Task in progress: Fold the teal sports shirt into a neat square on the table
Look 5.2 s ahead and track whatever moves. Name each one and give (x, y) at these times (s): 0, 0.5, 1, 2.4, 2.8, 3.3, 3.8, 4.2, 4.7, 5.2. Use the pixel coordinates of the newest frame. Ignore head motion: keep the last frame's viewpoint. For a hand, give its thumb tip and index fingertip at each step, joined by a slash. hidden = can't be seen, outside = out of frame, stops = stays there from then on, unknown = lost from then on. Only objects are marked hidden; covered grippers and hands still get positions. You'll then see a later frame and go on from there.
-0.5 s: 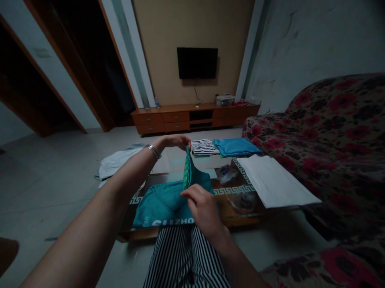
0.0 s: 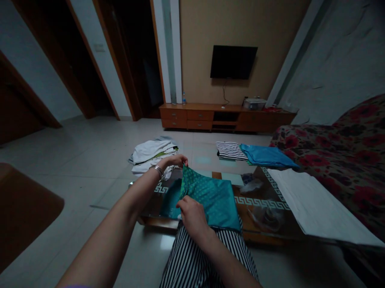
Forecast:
teal sports shirt: (208, 200) (199, 200) (196, 198) (200, 201) (200, 200) (197, 200) (205, 169) (211, 179) (211, 184) (211, 190)
right hand: (183, 208)/(176, 208) (165, 211)/(163, 211) (189, 209)/(184, 204) (214, 188)/(214, 181) (218, 182)/(219, 177) (213, 187)/(213, 178) (229, 162)/(226, 160) (243, 193)/(236, 192) (245, 207)/(237, 201) (248, 213)/(239, 210)

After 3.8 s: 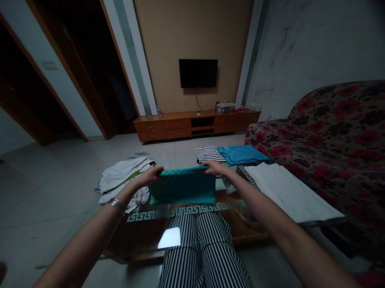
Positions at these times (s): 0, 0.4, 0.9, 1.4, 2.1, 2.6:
teal sports shirt: (182, 186) (190, 195) (192, 200) (193, 206) (196, 215) (196, 216)
left hand: (160, 178)/(162, 176) (166, 211)/(172, 210) (166, 228)/(172, 217) (172, 238)/(174, 226) (170, 197)/(162, 190) (169, 201)/(168, 198)
right hand: (205, 172)/(203, 170) (224, 201)/(217, 202) (229, 216)/(220, 211) (232, 222)/(223, 221) (220, 193)/(225, 190) (220, 192)/(220, 190)

